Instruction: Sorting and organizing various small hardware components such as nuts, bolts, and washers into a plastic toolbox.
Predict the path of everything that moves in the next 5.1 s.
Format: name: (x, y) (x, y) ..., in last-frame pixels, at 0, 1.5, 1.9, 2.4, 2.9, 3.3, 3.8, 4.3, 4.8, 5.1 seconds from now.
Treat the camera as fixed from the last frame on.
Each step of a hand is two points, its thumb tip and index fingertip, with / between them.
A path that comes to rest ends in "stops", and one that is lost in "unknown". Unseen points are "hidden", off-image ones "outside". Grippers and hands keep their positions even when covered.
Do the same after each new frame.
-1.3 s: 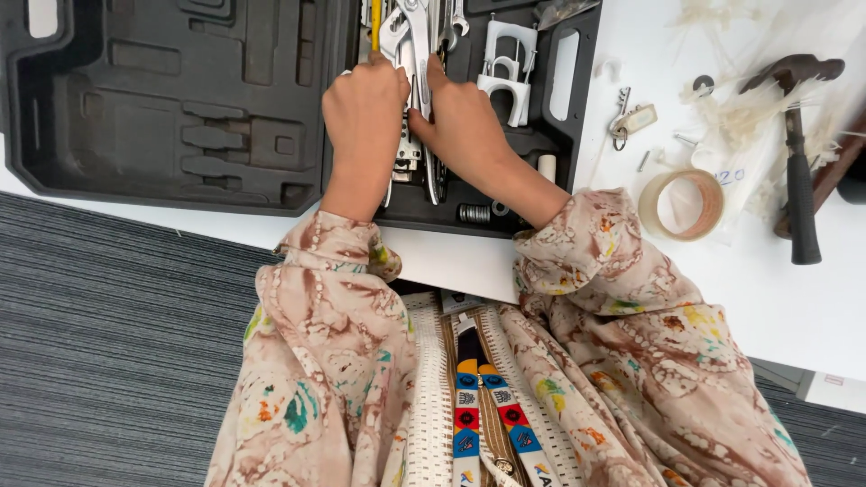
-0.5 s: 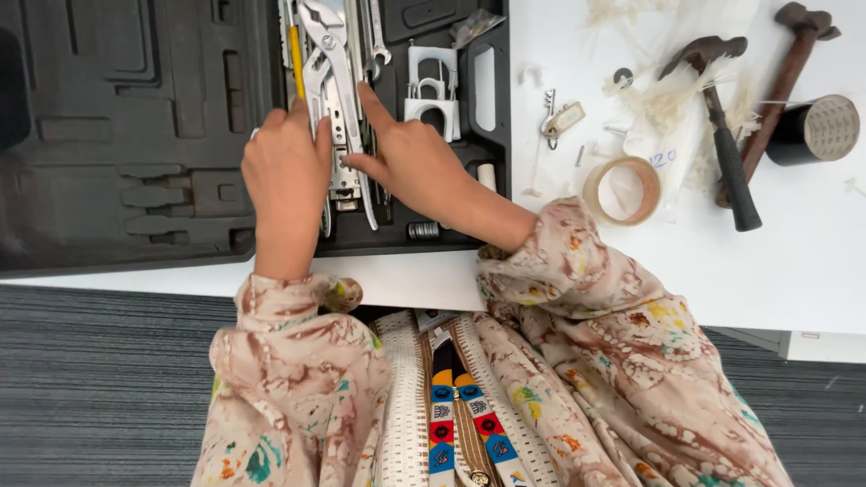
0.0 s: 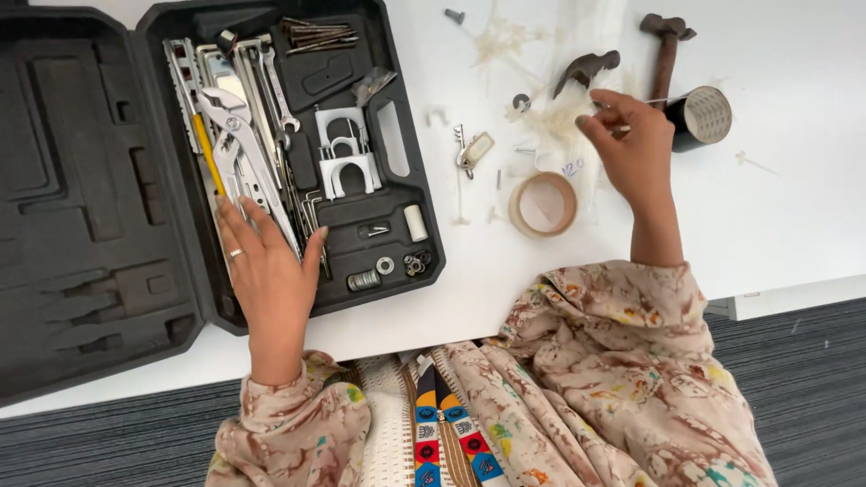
dark round washer: (521, 103) (523, 107) (522, 99) (530, 90) (529, 96) (410, 227) (389, 219) (392, 232) (397, 235) (362, 154)
left hand: (322, 228)/(242, 200) (316, 230)/(258, 198) (324, 231)/(259, 197) (331, 235)/(259, 197) (330, 236)/(257, 196) (305, 229)/(270, 195) (282, 234)/(246, 194) (294, 234)/(262, 201) (352, 246)/(283, 191) (364, 262)/(281, 189)
right hand: (580, 122)/(589, 95) (526, 111)/(527, 94) (522, 104)/(526, 85) (527, 97)/(538, 86) (529, 96)/(522, 82) (419, 223)/(414, 214) (397, 215)/(392, 211) (396, 221)/(393, 222) (402, 223)/(396, 227) (373, 145)/(362, 145)

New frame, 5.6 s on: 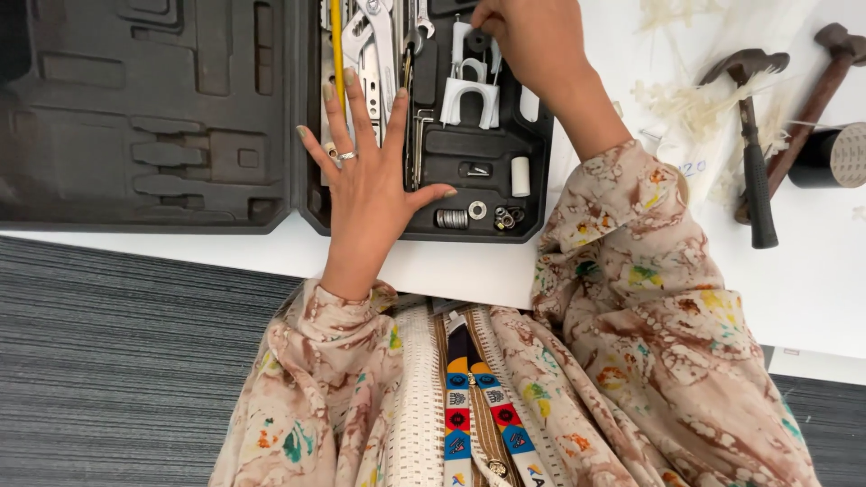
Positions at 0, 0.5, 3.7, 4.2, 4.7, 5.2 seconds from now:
left hand: (454, 197)/(401, 90) (455, 195)/(401, 98) (452, 193)/(405, 87) (452, 193)/(405, 90) (446, 203)/(401, 112) (445, 194)/(409, 114)
right hand: (489, 24)/(482, 22) (479, 42)/(486, 30) unknown

